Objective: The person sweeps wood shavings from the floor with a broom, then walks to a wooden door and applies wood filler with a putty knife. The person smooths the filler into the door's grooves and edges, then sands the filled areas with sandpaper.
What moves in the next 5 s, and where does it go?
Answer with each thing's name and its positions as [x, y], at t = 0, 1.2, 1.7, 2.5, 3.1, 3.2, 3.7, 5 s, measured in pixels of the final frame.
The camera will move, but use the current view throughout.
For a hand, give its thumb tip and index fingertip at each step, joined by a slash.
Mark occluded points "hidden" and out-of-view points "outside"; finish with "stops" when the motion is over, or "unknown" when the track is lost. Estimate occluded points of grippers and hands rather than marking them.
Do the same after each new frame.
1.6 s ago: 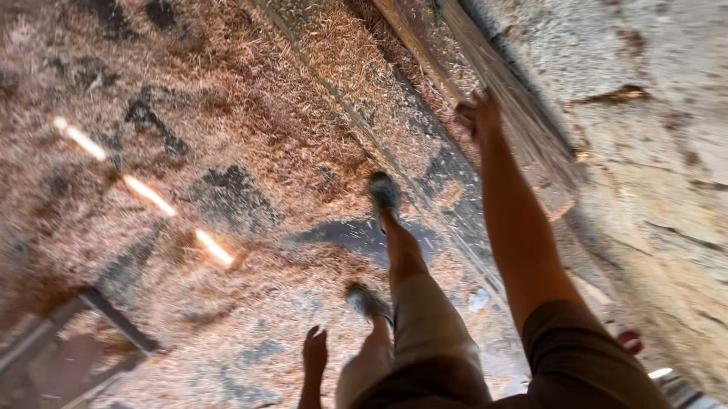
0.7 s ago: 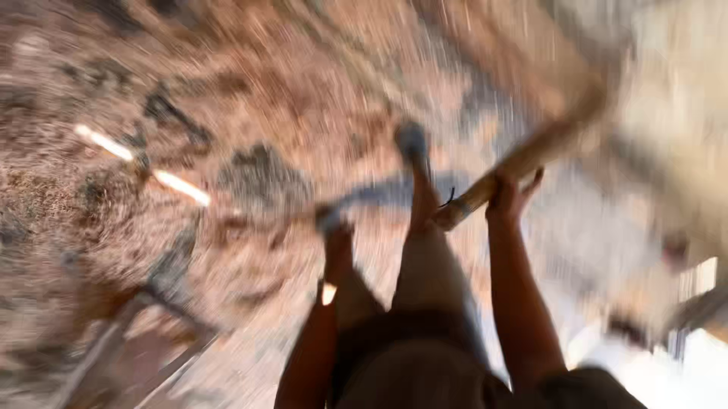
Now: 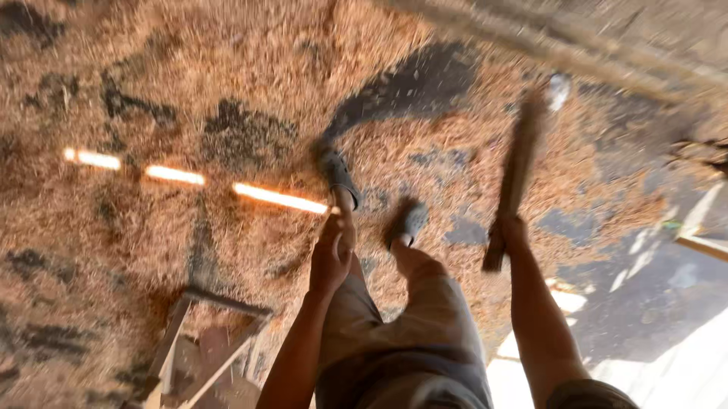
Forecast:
straw stick broom: [518, 170] [270, 218] [432, 107] [155, 216] [383, 106] [335, 93] [124, 77] outside
left hand: [352, 247]/[341, 230] [339, 293]/[332, 283] [303, 268]/[291, 252] [248, 247]/[250, 238] [177, 221]/[169, 213] [169, 221]/[160, 210] [84, 216]/[91, 208] outside
right hand: [495, 207]/[497, 211] [347, 235]/[341, 217] [399, 172]/[411, 161] [218, 214]/[202, 197] [329, 153]/[351, 139] [285, 124]/[302, 110] [136, 114]/[130, 81] [82, 44]/[94, 40]

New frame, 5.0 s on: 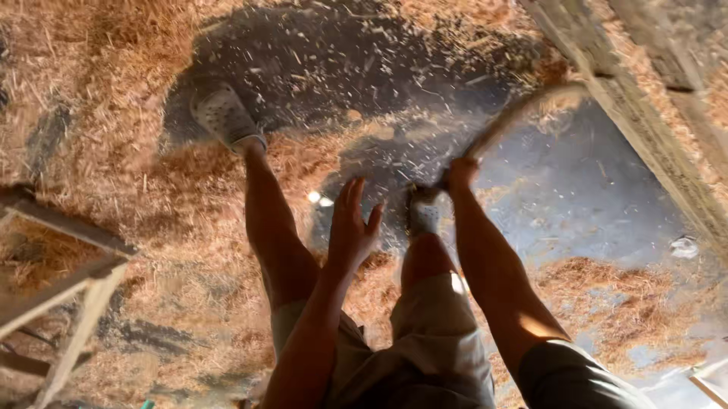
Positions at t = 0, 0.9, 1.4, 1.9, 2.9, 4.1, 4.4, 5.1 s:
straw stick broom: [500, 123] outside outside [267, 66] outside outside outside [453, 149]
left hand: [377, 200]/[356, 172] [7, 26]/[48, 32] [115, 105]/[118, 84] [87, 179]/[100, 150] outside outside outside [255, 107]/[271, 89]
right hand: [448, 154]/[460, 154] outside [139, 38]/outside [235, 103]/[245, 101] [236, 60]/[265, 32] outside outside [396, 184]/[404, 191]

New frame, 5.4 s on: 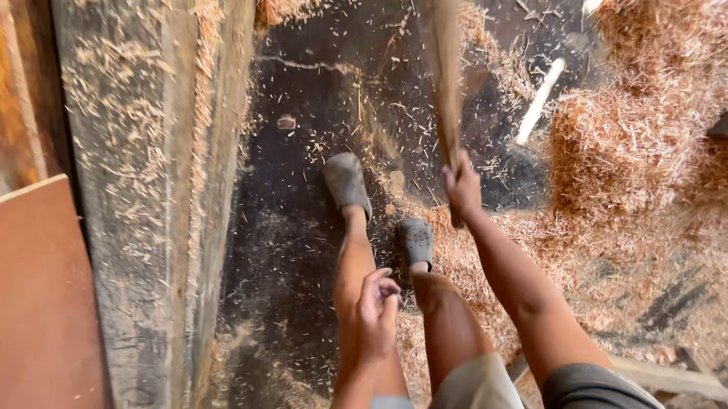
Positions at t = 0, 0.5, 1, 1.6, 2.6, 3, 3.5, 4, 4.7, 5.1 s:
straw stick broom: [447, 85] [436, 63] [543, 5] outside outside outside outside hidden hidden hidden
left hand: [395, 295]/[392, 271] [383, 257]/[387, 239] [381, 168]/[383, 149] outside outside outside outside unknown
right hand: [447, 163]/[451, 147] [426, 149]/[435, 132] [507, 53]/[520, 55] outside outside outside outside outside unknown

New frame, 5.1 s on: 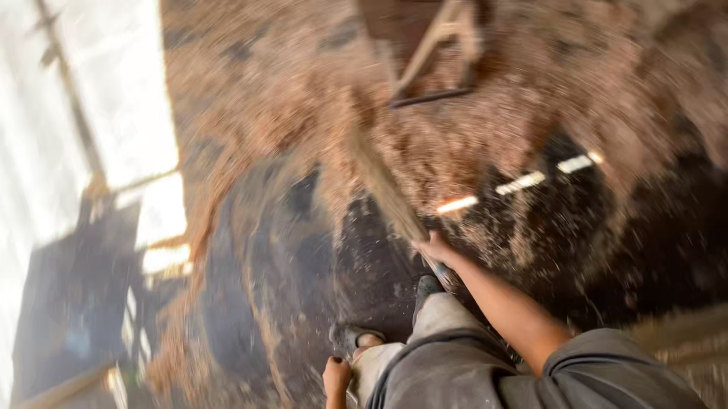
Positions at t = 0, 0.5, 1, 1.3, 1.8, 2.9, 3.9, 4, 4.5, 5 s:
straw stick broom: [389, 193] [582, 311] [619, 318] [716, 301] outside outside outside outside hidden hidden
left hand: [346, 352]/[342, 349] [433, 235]/[430, 231] [519, 165]/[517, 167] [609, 175]/[601, 177] outside outside outside outside outside outside
right hand: [406, 240]/[422, 235] [544, 324]/[548, 332] [584, 325]/[594, 336] [689, 298]/[698, 318] outside outside outside outside outside outside

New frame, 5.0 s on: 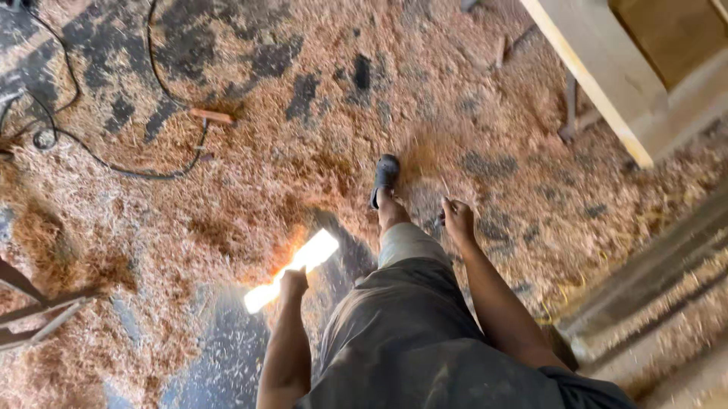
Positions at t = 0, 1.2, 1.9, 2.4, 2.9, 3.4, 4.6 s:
left hand: [308, 254]/[303, 266] outside outside outside outside outside outside
right hand: [439, 191]/[438, 207] outside outside outside outside outside outside

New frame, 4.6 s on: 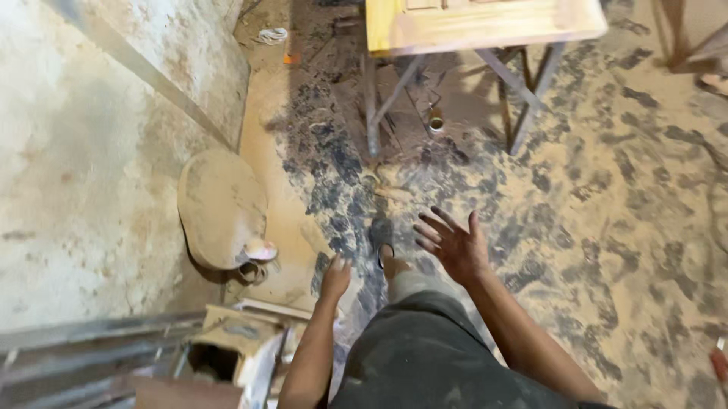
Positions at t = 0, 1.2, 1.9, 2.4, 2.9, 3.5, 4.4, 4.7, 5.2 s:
left hand: [356, 255]/[343, 244] outside outside outside outside outside outside outside outside
right hand: [474, 208]/[430, 206] outside outside outside outside outside outside outside outside

